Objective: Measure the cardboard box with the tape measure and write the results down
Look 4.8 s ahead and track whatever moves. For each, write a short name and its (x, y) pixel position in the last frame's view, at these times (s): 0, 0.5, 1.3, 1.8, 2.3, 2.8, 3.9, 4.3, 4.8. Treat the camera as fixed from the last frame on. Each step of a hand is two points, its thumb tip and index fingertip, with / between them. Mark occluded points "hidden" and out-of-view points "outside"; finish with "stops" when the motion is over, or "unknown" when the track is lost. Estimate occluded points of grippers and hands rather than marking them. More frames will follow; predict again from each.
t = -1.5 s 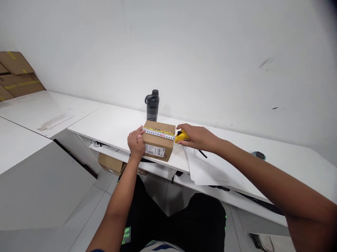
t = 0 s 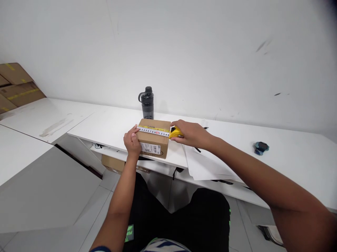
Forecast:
yellow tape measure: (176, 132) (178, 135) (176, 145) (176, 145) (183, 141) (189, 135) (158, 126) (161, 120) (204, 148)
left hand: (133, 134)/(139, 130) (132, 134)/(139, 130) (132, 134)/(139, 129) (132, 134)/(139, 129) (132, 134)/(139, 129) (133, 134)/(139, 130) (141, 131)/(141, 123) (158, 135)/(146, 119) (207, 148)/(205, 142)
right hand: (173, 138)/(170, 127) (174, 140)/(175, 129) (172, 149)/(172, 142) (171, 151)/(171, 143) (181, 146)/(181, 139) (192, 141)/(192, 136) (160, 131)/(160, 124) (156, 128)/(157, 109) (221, 128)/(219, 123)

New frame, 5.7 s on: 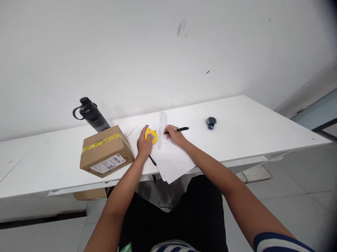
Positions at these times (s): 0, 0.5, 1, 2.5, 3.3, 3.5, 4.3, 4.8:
right hand: (166, 127)/(166, 133) (161, 136)/(165, 141) (161, 137)/(166, 142) (163, 135)/(167, 141) (164, 136)/(169, 141) (164, 136)/(168, 141) (165, 136)/(172, 140) (164, 136)/(172, 140)

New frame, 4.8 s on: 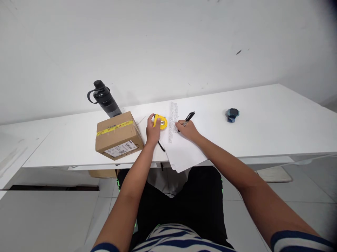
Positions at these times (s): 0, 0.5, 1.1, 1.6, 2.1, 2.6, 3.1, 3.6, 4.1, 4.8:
small cardboard box with yellow tape: (119, 135) (119, 135) (119, 135) (119, 135) (119, 135) (119, 135) (119, 135) (119, 135) (124, 143) (128, 145)
yellow tape measure: (161, 122) (160, 122) (160, 122) (160, 122) (161, 122) (159, 122) (168, 128) (104, 186) (96, 131) (111, 132)
black pen: (186, 120) (186, 120) (187, 120) (187, 119) (187, 119) (186, 120) (186, 127) (171, 122) stops
left hand: (158, 118)/(153, 115) (158, 119)/(153, 115) (158, 119)/(153, 117) (158, 119)/(154, 116) (158, 119)/(154, 116) (157, 119)/(153, 117) (170, 130)/(165, 119) (123, 201)/(67, 195) (105, 144)/(100, 140) (105, 143)/(104, 132)
right hand: (176, 124)/(183, 129) (177, 123)/(185, 128) (176, 123)/(184, 129) (176, 123)/(183, 129) (177, 123)/(182, 129) (176, 123)/(183, 129) (182, 123)/(180, 119) unknown

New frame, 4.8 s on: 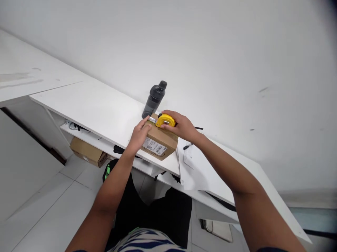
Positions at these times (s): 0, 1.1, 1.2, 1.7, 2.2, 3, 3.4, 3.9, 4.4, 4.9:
yellow tape measure: (166, 121) (167, 119) (167, 114) (166, 112) (187, 137) (191, 141) (190, 142) stops
left hand: (151, 125)/(150, 116) (163, 137)/(142, 128) (161, 135)/(141, 127) (163, 123)/(162, 117) (160, 122)/(161, 120) (161, 121)/(161, 119) (160, 121)/(160, 119) stops
right hand: (163, 126)/(162, 113) (164, 124)/(167, 109) (164, 117)/(169, 104) (163, 113)/(170, 98) (181, 138)/(192, 121) (186, 143)/(197, 127) (185, 145)/(196, 128) (184, 145)/(194, 129) (183, 146)/(192, 129) (184, 144)/(186, 131)

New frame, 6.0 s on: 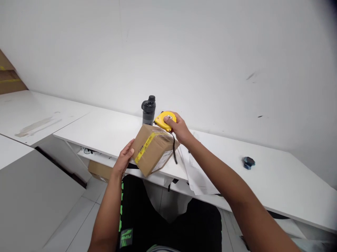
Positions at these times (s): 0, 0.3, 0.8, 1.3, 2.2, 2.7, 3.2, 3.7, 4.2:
small cardboard box with yellow tape: (153, 149) (150, 153) (158, 155) (158, 151) (159, 149) (165, 147) (165, 130) stops
yellow tape measure: (166, 120) (150, 130) (148, 133) (178, 137) (175, 132) (169, 133) (203, 139) (193, 145) (192, 142)
black pen: (199, 144) (199, 144) (199, 144) (199, 144) (199, 144) (199, 144) (199, 143) (199, 142) (215, 155)
left hand: (135, 148)/(135, 139) (133, 148)/(128, 140) (149, 146)/(142, 131) (149, 145)/(147, 133) (153, 142)/(148, 131) (159, 138)/(147, 129) (200, 135)/(192, 129) (196, 142)/(193, 137) (194, 138)/(193, 134)
right hand: (164, 117)/(164, 114) (149, 127)/(151, 123) (148, 136)/(143, 126) (176, 143)/(169, 132) (175, 139)/(169, 125) (169, 140)/(166, 126) (211, 141)/(205, 136) (200, 144)/(196, 141) (209, 145)/(202, 151)

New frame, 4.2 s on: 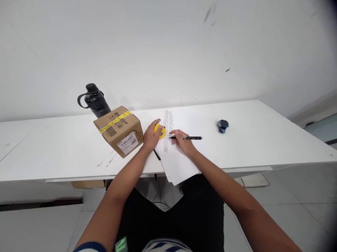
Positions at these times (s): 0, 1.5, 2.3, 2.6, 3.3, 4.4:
black pen: (185, 138) (183, 136) (184, 135) (184, 134) (183, 134) (173, 129)
right hand: (176, 130)/(172, 137) (171, 136)/(172, 143) (172, 135)/(173, 143) (171, 136)/(172, 143) (172, 136)/(174, 144) (178, 131)/(182, 123)

